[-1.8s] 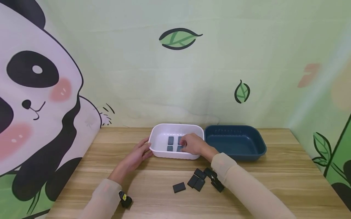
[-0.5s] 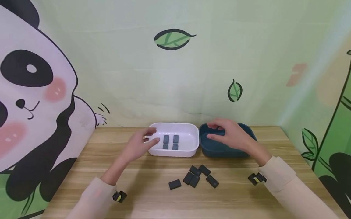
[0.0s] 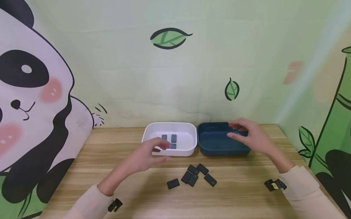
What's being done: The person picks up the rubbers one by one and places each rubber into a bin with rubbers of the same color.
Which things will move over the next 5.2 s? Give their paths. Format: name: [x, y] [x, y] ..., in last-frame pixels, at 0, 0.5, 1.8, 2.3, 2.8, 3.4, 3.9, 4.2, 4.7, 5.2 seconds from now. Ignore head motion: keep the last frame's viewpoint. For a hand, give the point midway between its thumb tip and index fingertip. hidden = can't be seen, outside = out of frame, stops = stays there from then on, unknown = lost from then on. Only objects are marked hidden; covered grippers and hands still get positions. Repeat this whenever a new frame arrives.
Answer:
black rectangular rubber: [173, 184] [173, 184] [174, 180] [173, 181] [174, 182] [176, 180] [191, 162] [201, 148] [205, 136] [210, 135]
left hand: [169, 149] [172, 171] [175, 175] [172, 176] [173, 178] [174, 175] [188, 158] [197, 145] [202, 134] [207, 133]
right hand: [222, 127] [241, 127] [242, 132] stops

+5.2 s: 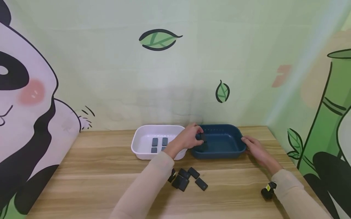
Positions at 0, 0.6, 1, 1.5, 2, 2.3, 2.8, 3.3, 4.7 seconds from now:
left hand: [199, 135] [201, 135] [201, 136] [200, 137] [199, 137] [201, 135] [201, 132] [192, 146] [189, 169]

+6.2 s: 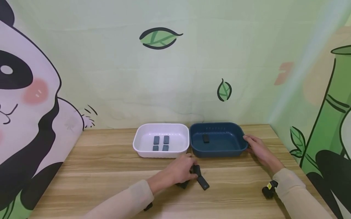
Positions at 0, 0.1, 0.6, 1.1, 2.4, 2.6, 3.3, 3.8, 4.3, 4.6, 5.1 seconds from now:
black rectangular rubber: [197, 170] [197, 169] [203, 154] [211, 139] stops
left hand: [193, 166] [194, 165] [199, 152] [208, 137] [209, 134] [209, 135] [208, 136] [208, 136] [210, 130] [210, 125] [205, 137]

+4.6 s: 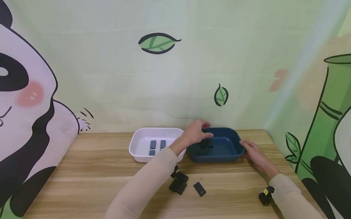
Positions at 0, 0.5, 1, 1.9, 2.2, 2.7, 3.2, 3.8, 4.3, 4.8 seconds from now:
black rectangular rubber: [200, 189] [200, 189] [200, 189] [200, 189] [200, 190] [202, 192] [203, 191] [213, 174] [217, 150] [217, 138]
left hand: [207, 129] [202, 141] [190, 168] [193, 185] [195, 186] [199, 186] [199, 185] [208, 168] [212, 148] [212, 136]

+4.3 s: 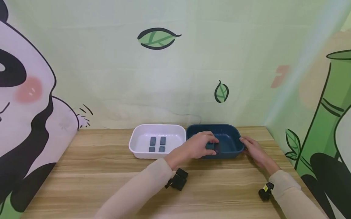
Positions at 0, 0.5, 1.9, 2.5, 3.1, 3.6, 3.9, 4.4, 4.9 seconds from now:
black rectangular rubber: [217, 147] [217, 135] [217, 138] stops
left hand: [212, 145] [212, 133] [212, 136] [212, 137] [210, 136] [201, 128] [193, 135] [183, 159] [177, 171]

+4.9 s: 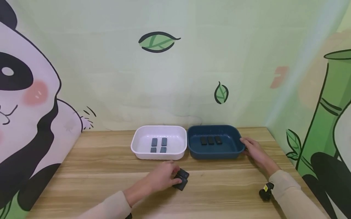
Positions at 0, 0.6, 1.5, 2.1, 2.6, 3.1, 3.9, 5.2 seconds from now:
black rectangular rubber: [184, 174] [188, 175] [193, 175] [200, 167] [207, 143] [206, 146] [205, 148] [205, 148]
left hand: [178, 171] [184, 172] [190, 170] [196, 163] [202, 141] [202, 143] [201, 145] [185, 156]

